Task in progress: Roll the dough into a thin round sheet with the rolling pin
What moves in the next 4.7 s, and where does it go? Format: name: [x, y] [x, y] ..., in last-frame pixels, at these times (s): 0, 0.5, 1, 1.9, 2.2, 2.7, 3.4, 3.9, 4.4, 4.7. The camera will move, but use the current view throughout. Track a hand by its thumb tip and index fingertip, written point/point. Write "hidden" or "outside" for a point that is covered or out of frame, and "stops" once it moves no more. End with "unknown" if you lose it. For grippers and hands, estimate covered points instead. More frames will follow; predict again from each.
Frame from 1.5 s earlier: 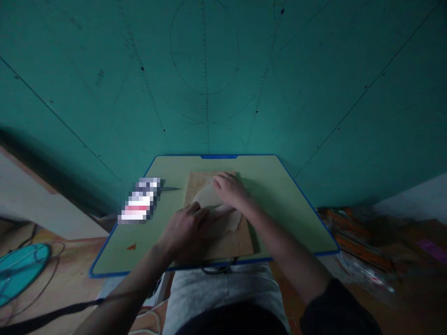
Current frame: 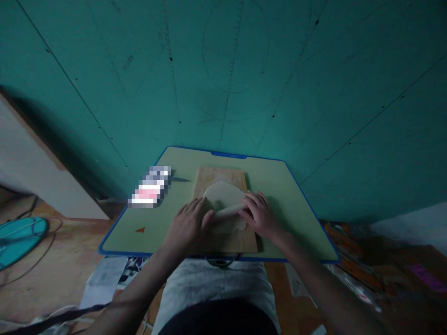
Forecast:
wooden rolling pin: [225, 213] [279, 197] [271, 197] [266, 196] [264, 195] [233, 189] [217, 191] [213, 198] [219, 220] [256, 173]
left hand: [211, 212]/[209, 201] [233, 234]/[231, 212] [237, 229]/[238, 224] [231, 228]/[231, 229] [219, 228]/[220, 228] [219, 243]/[224, 227] [202, 195]/[201, 185] [208, 213]/[203, 195] [210, 264]/[222, 244] [206, 233]/[212, 224]
right hand: [239, 209]/[237, 203] [290, 207]/[289, 214] [282, 206]/[282, 215] [277, 206]/[277, 215] [276, 206]/[276, 216] [249, 193]/[251, 201] [231, 178]/[229, 177] [219, 181]/[217, 172] [227, 223]/[225, 211] [240, 180]/[246, 184]

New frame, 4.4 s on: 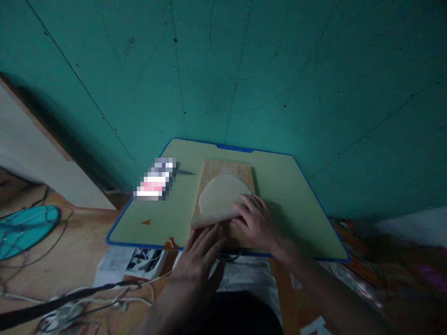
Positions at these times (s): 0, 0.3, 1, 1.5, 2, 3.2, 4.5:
wooden rolling pin: [225, 215] [265, 168] [245, 164] [242, 163] [251, 160] [238, 156] [214, 201]
left hand: [216, 259]/[228, 240] [212, 228]/[219, 219] [217, 224]/[220, 207] [217, 223]/[219, 206] [217, 224]/[219, 206] [217, 224]/[220, 207] [201, 219]/[201, 211]
right hand: [233, 218]/[230, 207] [248, 175]/[254, 179] [220, 174]/[229, 185] [222, 172]/[232, 182] [227, 168]/[236, 180] [220, 166]/[228, 177] [212, 191]/[207, 187]

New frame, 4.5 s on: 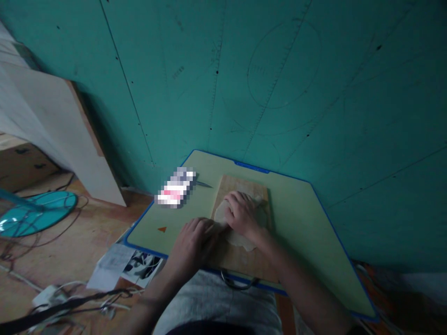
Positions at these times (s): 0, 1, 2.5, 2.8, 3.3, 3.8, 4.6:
wooden rolling pin: [229, 218] [232, 214] [231, 190] [228, 197] [231, 189] [231, 217] [228, 205]
left hand: [214, 235]/[216, 227] [251, 268]/[255, 267] [268, 281]/[262, 246] [266, 279]/[261, 244] [267, 279]/[263, 245] [269, 284]/[265, 247] [270, 287]/[261, 245]
right hand: [228, 207]/[223, 202] [230, 199]/[226, 194] [229, 171]/[227, 169] [227, 187]/[225, 184] [228, 172]/[225, 168] [231, 222]/[222, 207] [214, 204]/[218, 186]

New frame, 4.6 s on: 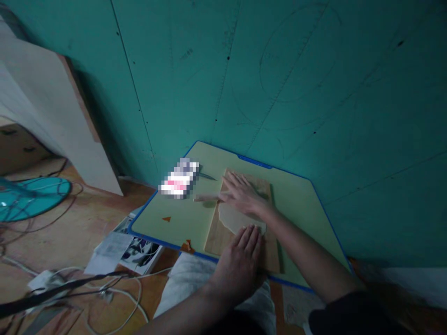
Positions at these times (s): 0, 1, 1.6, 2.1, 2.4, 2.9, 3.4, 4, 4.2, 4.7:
wooden rolling pin: [231, 197] [231, 205] [231, 208] [227, 194] [246, 195] [292, 213] [295, 220] [299, 222] [262, 210] [239, 228]
flat round dough sheet: [242, 214] [242, 214] [242, 214] [242, 214] [242, 214] [243, 212] [246, 223] [248, 219] [245, 222] [245, 222]
left hand: [270, 275]/[263, 236] [268, 273]/[263, 241] [268, 273]/[264, 240] [269, 276]/[263, 236] [270, 277]/[263, 236] [240, 199]/[237, 190] [256, 215]/[251, 198] [259, 242]/[265, 227] [264, 277]/[271, 247] [269, 271]/[278, 253]
right hand: [217, 196]/[220, 178] [220, 229]/[223, 196] [223, 244]/[222, 202] [209, 202]/[210, 184] [241, 197]/[239, 191] [284, 198]/[280, 202] [293, 202]/[287, 206] [295, 203]/[287, 207] [254, 214]/[253, 211] [229, 219]/[226, 207]

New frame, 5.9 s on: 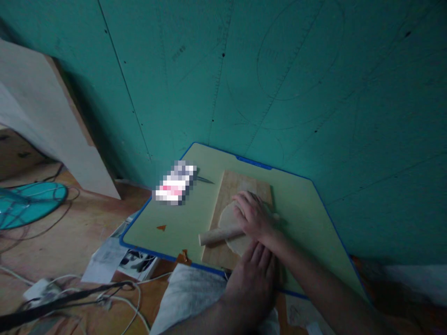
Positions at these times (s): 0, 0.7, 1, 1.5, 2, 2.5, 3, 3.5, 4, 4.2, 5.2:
wooden rolling pin: [238, 230] [237, 221] [237, 217] [239, 217] [237, 209] [238, 206] [237, 201] [237, 193] [240, 191] [242, 191] [243, 188]
right hand: [234, 205]/[229, 201] [229, 206]/[225, 196] [222, 209]/[222, 194] [223, 216]/[221, 200] [223, 212]/[222, 189] [223, 205]/[224, 183] [224, 195]/[228, 180] [227, 186]/[233, 174] [230, 180]/[237, 171] [228, 181]/[236, 172] [231, 179]/[236, 173]

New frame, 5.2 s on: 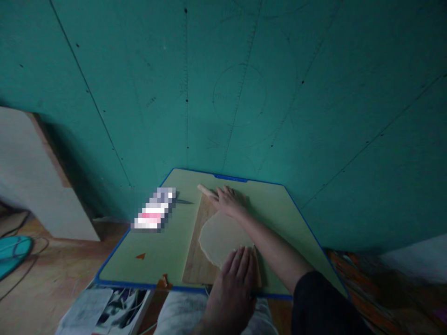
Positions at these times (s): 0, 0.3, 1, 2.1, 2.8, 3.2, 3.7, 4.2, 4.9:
wooden rolling pin: [223, 204] [227, 217] [235, 212] [231, 215] [236, 220] [257, 197] [275, 227] stops
left hand: [262, 295]/[257, 256] [261, 296]/[257, 255] [261, 291]/[256, 257] [261, 294]/[256, 257] [261, 303]/[258, 261] [220, 271]/[232, 240] [237, 249]/[233, 228] [232, 218]/[231, 206] [228, 207]/[228, 203]
right hand: [210, 196]/[215, 190] [216, 219]/[213, 214] [220, 205]/[222, 195] [216, 215]/[218, 200] [221, 221]/[216, 213] [251, 194]/[248, 195] [269, 209]/[264, 214] stops

